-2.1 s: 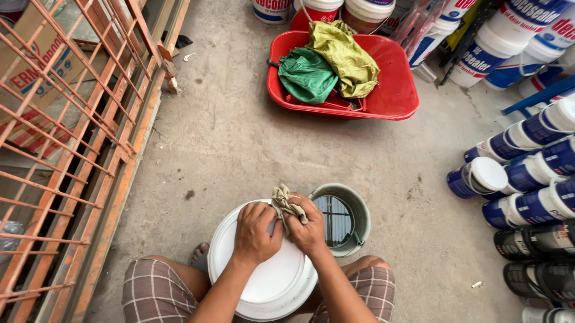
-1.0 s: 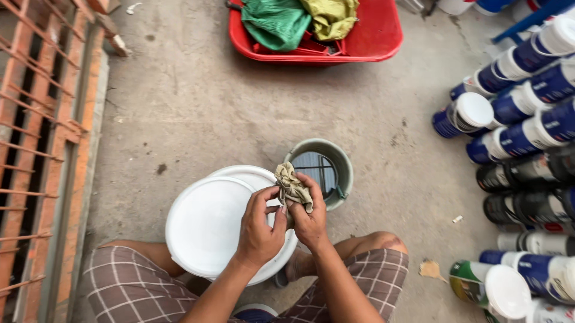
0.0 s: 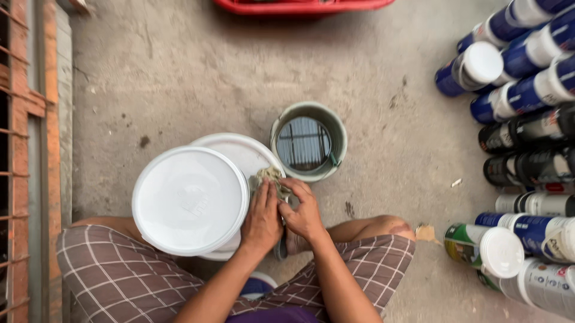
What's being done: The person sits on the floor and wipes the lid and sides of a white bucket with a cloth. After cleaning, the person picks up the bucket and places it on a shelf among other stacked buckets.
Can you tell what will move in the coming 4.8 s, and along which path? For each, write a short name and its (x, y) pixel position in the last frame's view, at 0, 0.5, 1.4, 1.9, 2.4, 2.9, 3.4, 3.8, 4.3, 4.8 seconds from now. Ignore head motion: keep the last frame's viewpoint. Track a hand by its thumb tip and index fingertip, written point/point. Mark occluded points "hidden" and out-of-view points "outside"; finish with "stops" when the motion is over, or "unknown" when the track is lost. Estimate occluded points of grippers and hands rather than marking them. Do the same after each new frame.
blue Permaproof bucket with white lid: (190, 201) (190, 201) (189, 205) (192, 204) (192, 197) (188, 199) (194, 195) (188, 195) (101, 160) hidden
beige wiping cloth: (270, 180) (269, 187) (268, 199) stops
left hand: (276, 207)/(274, 183) (284, 189)/(281, 161) (176, 211)/(152, 185) (194, 216)/(171, 193) (177, 204)/(173, 188) (172, 184)/(157, 195) (185, 163)/(177, 178) (174, 170)/(170, 182) (33, 118)/(19, 168) unknown
right hand: (279, 201)/(278, 181) (307, 180)/(299, 164) (208, 177)/(198, 164) (205, 186)/(219, 155) (219, 200)/(237, 169) (229, 170)/(236, 170) (202, 151)/(217, 157) (207, 153)/(222, 162) (142, 116)/(161, 129) unknown

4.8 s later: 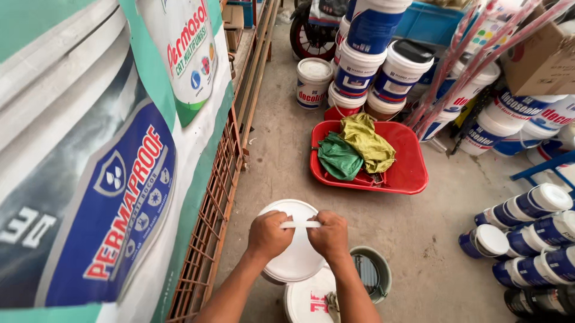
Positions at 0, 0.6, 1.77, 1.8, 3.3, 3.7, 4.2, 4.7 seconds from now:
blue Permaproof bucket with white lid: (290, 242) (299, 173) (296, 24) (295, 21) outside outside outside outside
left hand: (290, 218)/(277, 231) (291, 155)/(286, 160) (291, 15)/(287, 16) (291, 12)/(287, 13) outside outside outside outside
right hand: (313, 223)/(313, 224) (313, 161)/(315, 164) (304, 19)/(307, 20) (304, 16)/(306, 17) outside outside outside outside

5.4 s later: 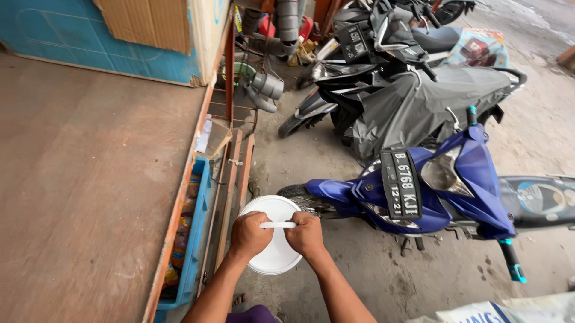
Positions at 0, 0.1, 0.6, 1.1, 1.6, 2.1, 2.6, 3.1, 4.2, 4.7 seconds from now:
blue Permaproof bucket with white lid: (272, 235) (270, 229) (260, 211) (243, 225) (223, 311) outside outside outside outside outside
left hand: (265, 222)/(265, 231) (263, 213)/(262, 222) (248, 201)/(243, 209) (228, 228)/(230, 238) (211, 316)/(213, 319) outside outside outside outside outside
right hand: (290, 224)/(293, 229) (289, 214)/(292, 219) (270, 193)/(276, 195) (235, 205)/(240, 206) (205, 285)/(209, 283) outside outside outside outside outside

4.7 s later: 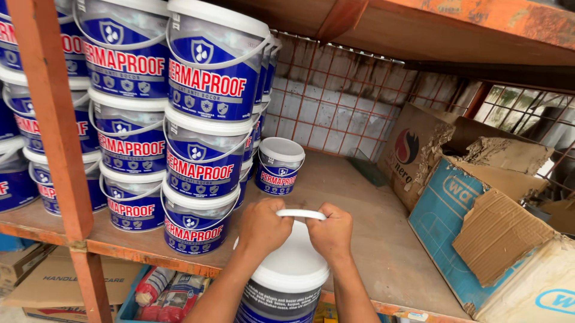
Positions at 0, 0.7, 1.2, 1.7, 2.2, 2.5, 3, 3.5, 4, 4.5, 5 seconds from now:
blue Permaproof bucket with white lid: (284, 274) (298, 228) (299, 219) (302, 213) (303, 178) (305, 160) (302, 136) (292, 133) (287, 130) (288, 128) (285, 122)
left hand: (283, 215)/(279, 224) (298, 184)/(296, 188) (300, 179)/(292, 184) (301, 174)/(297, 180) (302, 142)/(301, 146) (304, 129)/(304, 133) (306, 86)/(302, 93) (294, 94)/(296, 93) (282, 95)/(283, 95) (285, 92)/(287, 91) (289, 105)/(287, 98)
right hand: (317, 217)/(317, 225) (321, 187)/(323, 194) (321, 186)/(324, 192) (319, 183)/(325, 188) (325, 144)/(335, 152) (326, 129)/(333, 137) (323, 95)/(325, 100) (311, 101)/(313, 107) (299, 98)/(301, 104) (302, 98)/(302, 103) (295, 103)/(302, 100)

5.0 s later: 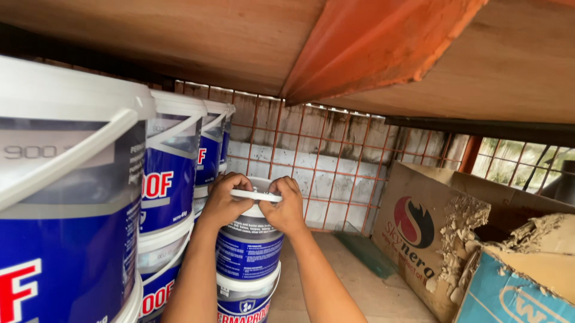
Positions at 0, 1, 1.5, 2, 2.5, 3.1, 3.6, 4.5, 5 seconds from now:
left hand: (253, 202)/(249, 192) (241, 233)/(216, 211) (244, 234)/(215, 216) (235, 235)/(213, 221) (243, 243)/(217, 226) (239, 244)/(219, 229) (241, 244)/(219, 227) (238, 245)/(216, 232) (244, 268)/(216, 254)
right hand: (262, 198)/(273, 194) (256, 238)/(298, 217) (252, 242)/(294, 226) (288, 232)/(297, 218) (289, 219)/(287, 220) (293, 225)/(292, 223) (284, 234)/(289, 220) (276, 238)/(288, 225) (266, 266)/(290, 248)

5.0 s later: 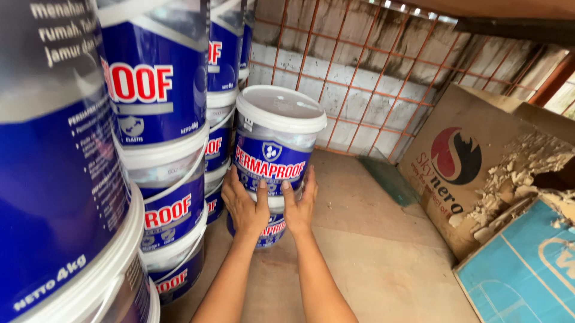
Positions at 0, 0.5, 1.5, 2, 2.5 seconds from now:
left hand: (263, 183)/(233, 166) (262, 212)/(241, 200) (255, 294)/(252, 295) outside outside
right hand: (286, 183)/(312, 166) (280, 210)/(305, 193) (271, 293)/(268, 305) (262, 321)/outside outside

